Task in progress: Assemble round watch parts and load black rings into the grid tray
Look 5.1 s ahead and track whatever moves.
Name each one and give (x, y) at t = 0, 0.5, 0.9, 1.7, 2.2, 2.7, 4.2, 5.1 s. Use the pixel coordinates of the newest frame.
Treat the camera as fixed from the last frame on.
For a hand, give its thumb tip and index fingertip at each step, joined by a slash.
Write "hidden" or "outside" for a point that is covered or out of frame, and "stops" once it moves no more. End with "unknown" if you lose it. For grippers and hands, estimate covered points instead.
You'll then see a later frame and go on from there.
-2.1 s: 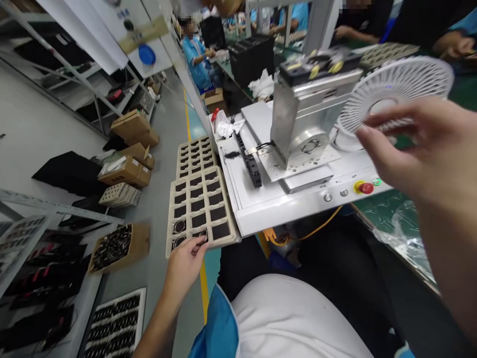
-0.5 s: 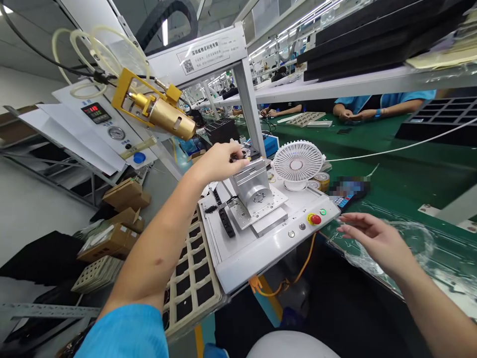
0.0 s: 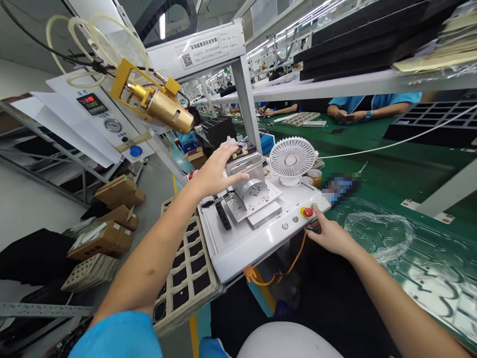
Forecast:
metal watch case ring: (313, 227) (303, 258) (296, 276) (288, 290) (279, 289) (277, 292) (287, 305) (268, 284)
black round watch screen with gold flex cable: hidden outside outside (453, 261) (278, 251) (274, 258) (270, 259) (267, 274)
left hand: (248, 176)/(240, 151) (288, 281)/(284, 261) (297, 286)/(291, 264) (292, 295)/(289, 275) (278, 305)/(283, 263) (278, 308)/(281, 265) (298, 334)/(286, 277) (273, 304)/(261, 273)
right hand: (306, 229)/(311, 205) (302, 268)/(299, 240) (301, 294)/(299, 263) (430, 260)/(446, 265) (297, 256)/(285, 247) (289, 267)/(287, 274) (276, 265)/(284, 265) (264, 288)/(279, 279)

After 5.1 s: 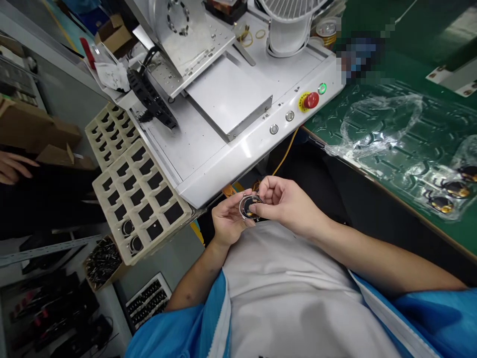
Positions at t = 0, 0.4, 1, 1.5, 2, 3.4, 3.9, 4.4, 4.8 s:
metal watch case ring: (249, 207) (250, 207) (252, 207) (231, 192) (244, 194) hidden hidden hidden hidden
metal watch case ring: (127, 228) (127, 228) (127, 228) (127, 228) (127, 228) (127, 228) (126, 232) (115, 223) outside
black round watch screen with gold flex cable: (250, 207) (250, 207) (252, 207) (231, 192) (244, 194) hidden hidden hidden hidden
left hand: (254, 223)/(239, 197) (255, 224)/(239, 197) (260, 221)/(242, 199) (238, 202)/(228, 184) (257, 205)/(230, 177) (275, 213)/(272, 202) (143, 229)/(135, 223) (115, 230)/(121, 224) (16, 156)/(29, 150)
right hand: (245, 214)/(262, 198) (246, 211)/(260, 198) (243, 211)/(262, 205) (254, 116)/(269, 123) (242, 163)/(263, 164) unknown

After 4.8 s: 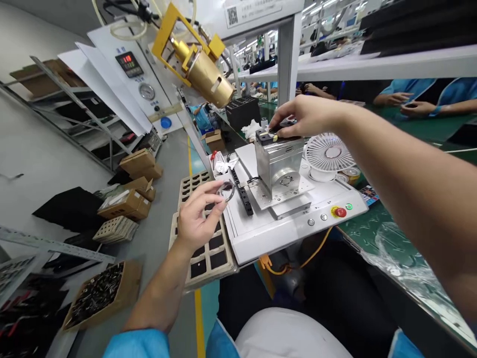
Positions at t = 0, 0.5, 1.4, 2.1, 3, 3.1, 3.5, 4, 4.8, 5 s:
metal watch case ring: (279, 128) (307, 122) (349, 223) (354, 232) (305, 276) (305, 277) (319, 292) (297, 284) (286, 273) (284, 279)
metal watch case ring: (226, 191) (265, 127) (278, 129) (290, 125) (290, 125) (290, 125) (290, 125) hidden hidden hidden
black round watch screen with gold flex cable: hidden hidden hidden hidden outside outside (388, 277) (307, 245) (300, 247) (295, 249)
left hand: (223, 204)/(225, 203) (273, 125)/(263, 137) (290, 145)/(278, 136) (295, 251)/(295, 242) (309, 284)/(305, 262) (309, 285)/(305, 263) (318, 300)/(324, 273) (297, 298)/(299, 256) (284, 279)/(288, 248) (283, 292)/(284, 252)
right hand: (276, 134)/(275, 128) (305, 134)/(309, 119) (354, 223)/(352, 216) (337, 236)/(337, 215) outside outside (390, 283)/(381, 286) (305, 254)/(299, 243) (304, 195)/(315, 197) (305, 197)/(318, 196)

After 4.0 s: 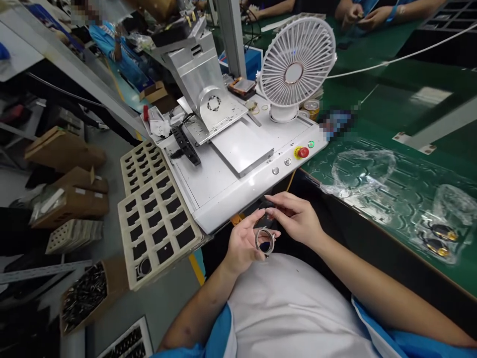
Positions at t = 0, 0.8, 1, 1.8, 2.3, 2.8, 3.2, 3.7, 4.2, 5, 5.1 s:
metal watch case ring: (264, 241) (253, 234) (251, 240) (271, 249) (261, 243) (253, 232) (254, 235) (255, 236) (254, 232) (247, 225) (248, 226)
black round watch screen with gold flex cable: (266, 205) (258, 207) (253, 211) (265, 211) (268, 217) (255, 231) (255, 235) (255, 236) (254, 232) (247, 225) (247, 226)
left hand: (263, 259)/(264, 212) (249, 244)/(253, 207) (249, 256)/(249, 212) (282, 274)/(265, 221) (271, 255)/(270, 226) (256, 248)/(246, 221) (261, 251)/(245, 223) (262, 253)/(247, 223) (262, 246)/(246, 225) (255, 237)/(241, 212) (258, 237)/(241, 211)
right hand: (269, 209)/(262, 200) (262, 145)/(274, 145) (264, 148)/(278, 143) (261, 211)/(265, 212) (262, 225)/(268, 219) (252, 235)/(262, 232) (249, 239)/(261, 225) (250, 237)/(260, 223) (246, 234)/(262, 232) (268, 141)/(280, 147) (266, 145)/(280, 153)

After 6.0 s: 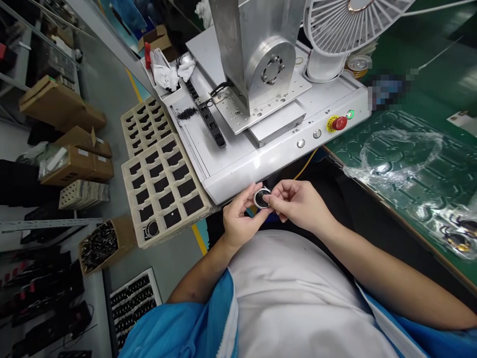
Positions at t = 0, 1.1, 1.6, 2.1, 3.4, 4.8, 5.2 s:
metal watch case ring: hidden hidden hidden outside (329, 148) (283, 204) (290, 221)
metal watch case ring: (151, 229) (151, 229) (152, 235) (143, 200) hidden hidden hidden
black round watch screen with gold flex cable: hidden hidden hidden hidden hidden outside (321, 190)
left hand: (272, 208)/(256, 183) (277, 223)/(278, 215) (165, 236)/(160, 227) (142, 212)/(152, 213) (251, 96)/(230, 13) (290, 212)/(286, 194) (291, 230)/(304, 197)

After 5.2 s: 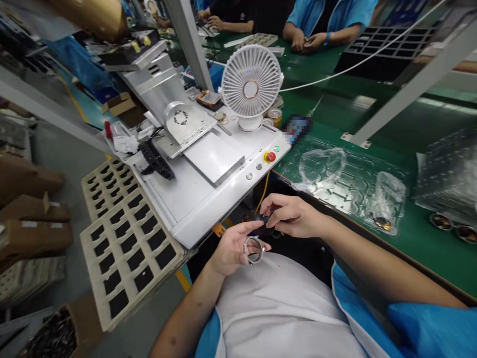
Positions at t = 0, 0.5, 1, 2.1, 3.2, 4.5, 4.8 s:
metal watch case ring: (253, 250) (241, 246) (233, 238) (252, 246) (235, 240) (236, 240) (228, 236)
black round watch screen with gold flex cable: (263, 219) (241, 215) (236, 216) (245, 212) (235, 239) (236, 239) (228, 235)
left hand: (249, 261)/(261, 224) (239, 262)/(236, 215) (232, 247)/(234, 217) (264, 261)/(244, 222) (242, 256)/(228, 229) (244, 252)/(228, 233) (235, 246)/(221, 229)
right hand: (269, 224)/(268, 234) (245, 215)/(240, 214) (244, 198)/(248, 201) (241, 214)/(240, 215) (230, 247)/(245, 235) (227, 243)/(245, 237) (219, 244)/(235, 236)

